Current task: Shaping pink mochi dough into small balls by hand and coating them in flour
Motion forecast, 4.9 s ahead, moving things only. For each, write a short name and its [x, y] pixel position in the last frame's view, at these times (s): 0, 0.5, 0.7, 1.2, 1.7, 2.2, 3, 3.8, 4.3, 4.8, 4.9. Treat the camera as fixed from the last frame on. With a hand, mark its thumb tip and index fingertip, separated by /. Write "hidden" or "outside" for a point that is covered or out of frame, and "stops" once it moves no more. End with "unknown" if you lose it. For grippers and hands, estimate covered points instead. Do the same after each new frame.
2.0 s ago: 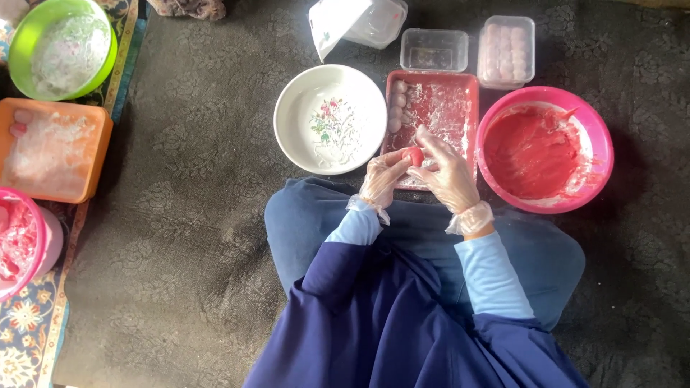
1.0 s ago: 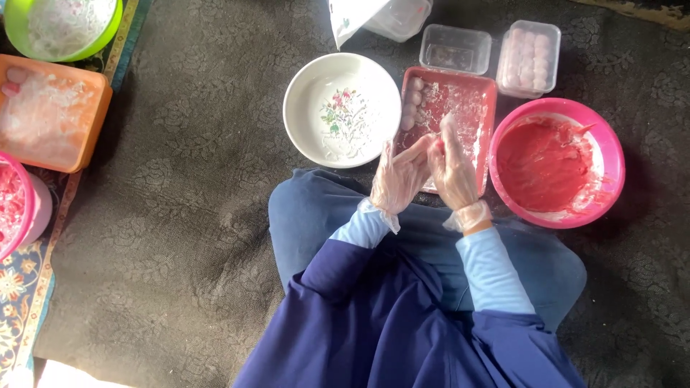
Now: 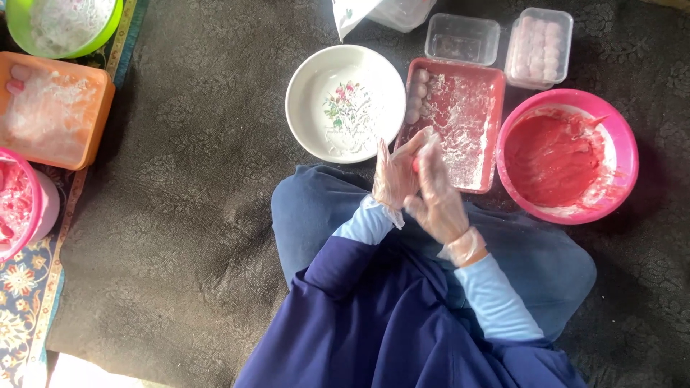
left hand: [375, 147]/[426, 130] [381, 133]/[433, 123] [369, 138]/[422, 129] [384, 140]/[422, 127] [377, 140]/[424, 132] [374, 140]/[426, 126] [383, 151]/[412, 130] [383, 142]/[424, 126] [371, 142]/[418, 128] stops
right hand: [404, 201]/[421, 145] [412, 167]/[429, 118] [408, 197]/[427, 140] [398, 175]/[418, 120] [397, 231]/[407, 169] [414, 188]/[433, 135] [393, 214]/[401, 166] [390, 221]/[406, 169] [406, 195]/[429, 146] [407, 191]/[410, 169] [395, 192]/[400, 166]

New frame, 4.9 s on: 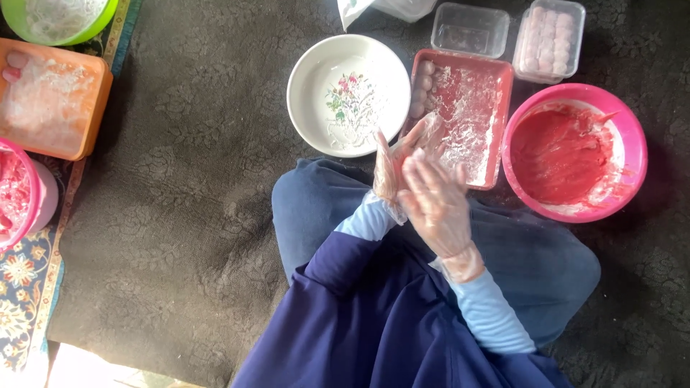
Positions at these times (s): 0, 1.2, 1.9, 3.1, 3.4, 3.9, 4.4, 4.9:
small pink mochi ball: hidden hidden [418, 164] [406, 165] [408, 162] [410, 158] [419, 152] [411, 142]
left hand: [375, 134]/[424, 122] [376, 143]/[408, 121] [369, 138]/[413, 124] [362, 136]/[412, 121] [386, 183]/[406, 124] [365, 134]/[411, 120] [378, 138]/[419, 123] [374, 144]/[407, 125]
right hand: [397, 190]/[403, 163] [387, 193]/[402, 145] [401, 190]/[428, 147] [397, 223]/[414, 161] [386, 206]/[398, 143] [398, 211]/[418, 149] [404, 182]/[427, 123] [394, 233]/[405, 167]

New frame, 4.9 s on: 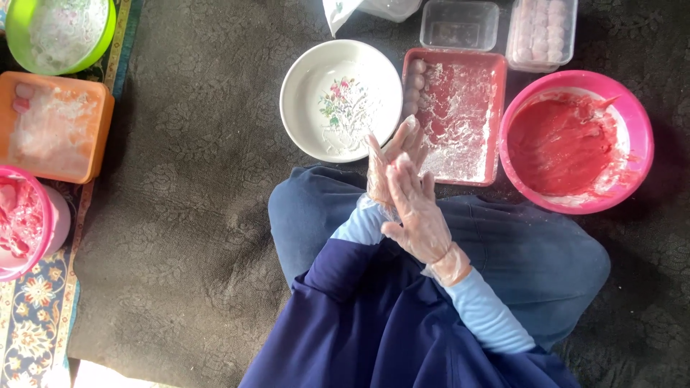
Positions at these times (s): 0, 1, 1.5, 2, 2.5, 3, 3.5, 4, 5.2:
small pink mochi ball: [398, 139] [391, 124] [371, 115] [362, 107] [366, 112] [366, 112] [365, 115] [363, 114] hidden
left hand: [363, 142]/[398, 120] [288, 87]/[324, 73] [266, 90]/[298, 82] [270, 88]/[301, 84] [276, 85]/[307, 81] [272, 83]/[305, 79] [273, 86]/[306, 82] [302, 86]/[320, 88] [342, 117]/[341, 108]
right hand: [384, 234]/[392, 165] [396, 123]/[394, 114] [375, 126]/[382, 117] [373, 107]/[374, 106] [345, 143]/[349, 148] [353, 142]/[355, 145] [354, 138]/[352, 140] [366, 103]/[361, 101] [392, 94]/[392, 86]

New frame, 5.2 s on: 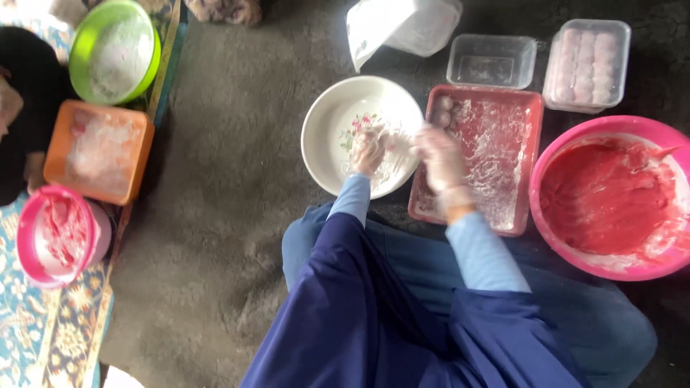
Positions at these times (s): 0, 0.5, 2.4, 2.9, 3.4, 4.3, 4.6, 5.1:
left hand: [372, 143]/[372, 134] [389, 144]/[392, 149] [365, 139]/[368, 141] [381, 150]/[376, 143] [373, 152]/[377, 142] [370, 152]/[364, 161] [372, 146]/[366, 157] [376, 145]/[371, 156]
right hand: [416, 140]/[418, 130] [486, 178]/[484, 172] [475, 177]/[474, 165] [472, 178]/[472, 165] [471, 181]/[470, 166] [397, 159]/[393, 159] [400, 159]/[401, 161] [391, 173]/[394, 169]

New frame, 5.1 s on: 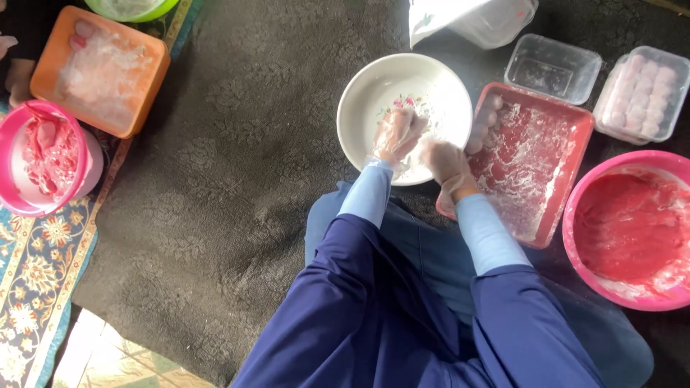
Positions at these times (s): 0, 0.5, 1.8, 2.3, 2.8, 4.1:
right hand: [421, 154]/[425, 150] [424, 152]/[427, 149] [430, 144]/[435, 146] [421, 160]/[426, 151] [426, 148]/[430, 143] [472, 152]/[479, 147]

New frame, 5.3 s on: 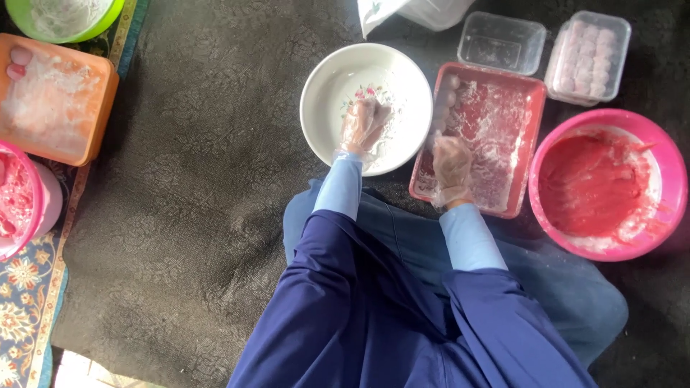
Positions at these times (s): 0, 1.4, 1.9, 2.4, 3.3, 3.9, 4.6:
small pink mochi ball: [437, 140] hidden [446, 155] stops
pinch of pink dough: hidden hidden hidden [577, 193] [636, 199] [550, 205] [511, 199]
left hand: [388, 112]/[379, 120] [463, 174]/[458, 176] [563, 212]/[555, 202] [544, 195]/[539, 191] [570, 211]/[566, 202] [577, 209]/[564, 211] [527, 198]/[527, 201]
right hand: [433, 141]/[437, 138] [542, 198]/[568, 177] [545, 189]/[542, 183] [572, 201]/[582, 181] [637, 206]/[651, 202] [604, 231]/[620, 219] [583, 202]/[588, 193]

